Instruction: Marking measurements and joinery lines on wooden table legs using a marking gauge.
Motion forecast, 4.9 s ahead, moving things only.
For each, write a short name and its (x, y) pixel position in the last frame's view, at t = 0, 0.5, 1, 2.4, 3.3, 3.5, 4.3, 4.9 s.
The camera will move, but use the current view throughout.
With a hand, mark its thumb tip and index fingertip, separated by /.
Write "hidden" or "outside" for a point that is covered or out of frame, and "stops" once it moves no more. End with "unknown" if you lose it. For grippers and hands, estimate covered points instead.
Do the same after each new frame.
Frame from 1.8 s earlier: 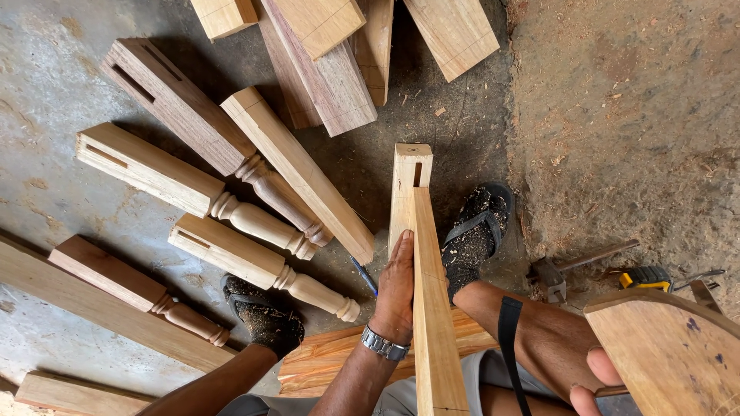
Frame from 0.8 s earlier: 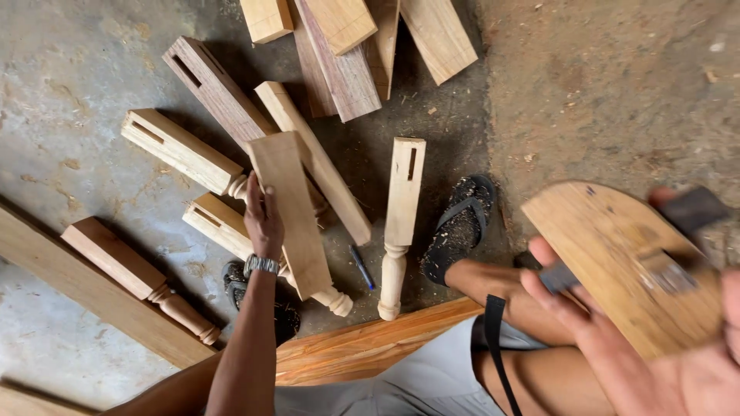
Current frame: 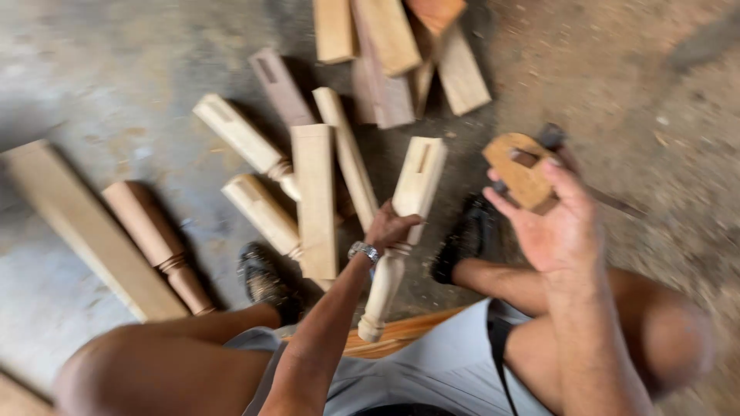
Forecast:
wooden marking gauge: (523, 169) (462, 138) (443, 144) (466, 139) (456, 127) (477, 144) (445, 164) (437, 154)
pale turned table leg with mortises: (401, 233) (373, 237) (403, 247) (396, 218) (396, 218) (382, 212) (369, 224) (377, 235)
left hand: (421, 221)/(401, 200) (373, 214)/(358, 173) (386, 228)/(377, 188) (395, 233)/(375, 178) (379, 207)/(369, 167) (356, 189)/(350, 164) (351, 194)/(340, 169) (362, 195)/(352, 171)
right hand: (551, 167)/(535, 145) (463, 130)/(467, 111) (470, 128)/(454, 110) (524, 116)/(466, 89) (474, 128)/(463, 102) (483, 160)/(468, 126) (455, 177)/(442, 145) (432, 168)/(438, 132)

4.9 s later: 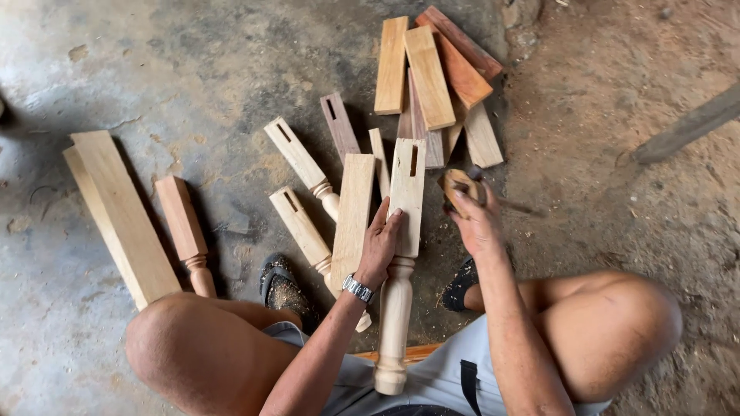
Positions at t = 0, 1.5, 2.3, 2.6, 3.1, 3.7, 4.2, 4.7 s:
wooden marking gauge: (462, 191) (596, 178) (551, 160) (551, 162) (519, 164) (515, 179) (508, 180) (500, 180)
flat pale wooden board: (353, 220) (353, 220) (366, 206) (364, 213) (383, 217) (384, 246) (392, 256) (403, 265)
pale turned table leg with mortises: (401, 254) (430, 271) (442, 264) stops
left hand: (399, 213)/(387, 199) (448, 257)/(427, 251) (376, 201)/(347, 185) (377, 210)/(348, 189) (347, 184)/(397, 185) (344, 201)/(397, 201) (360, 212)/(405, 224) (389, 223)/(412, 240)
right hand: (459, 198)/(463, 176) (607, 181)/(589, 166) (573, 178)/(552, 169) (587, 156)/(543, 147) (549, 144)/(522, 140) (544, 160)/(514, 158) (532, 162)/(515, 157) (526, 162)/(511, 158)

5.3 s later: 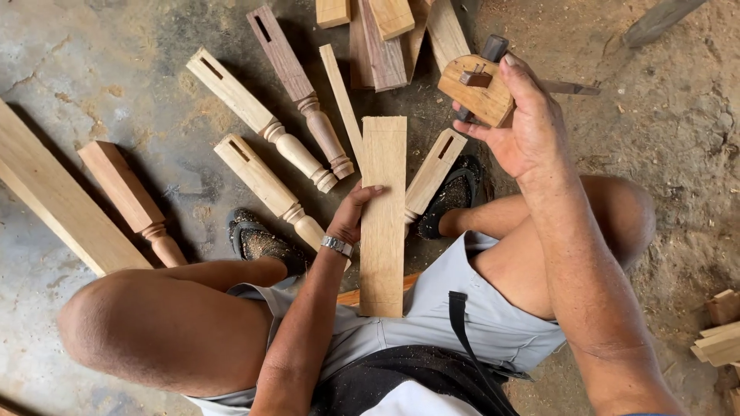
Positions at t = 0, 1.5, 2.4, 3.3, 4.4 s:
wooden marking gauge: (476, 89) (478, 91) (464, 89) (438, 87) (438, 87)
flat pale wooden board: (383, 216) (360, 194) (358, 210) (334, 212) (314, 217)
left hand: (381, 188)/(383, 180) (360, 165)/(355, 149) (337, 164)/(360, 170) (321, 179)/(355, 163) (309, 182)/(348, 169)
right hand: (511, 61)/(490, 55) (510, 64)/(491, 57) (496, 61)/(478, 49) (470, 55)/(451, 46) (469, 58)/(444, 48)

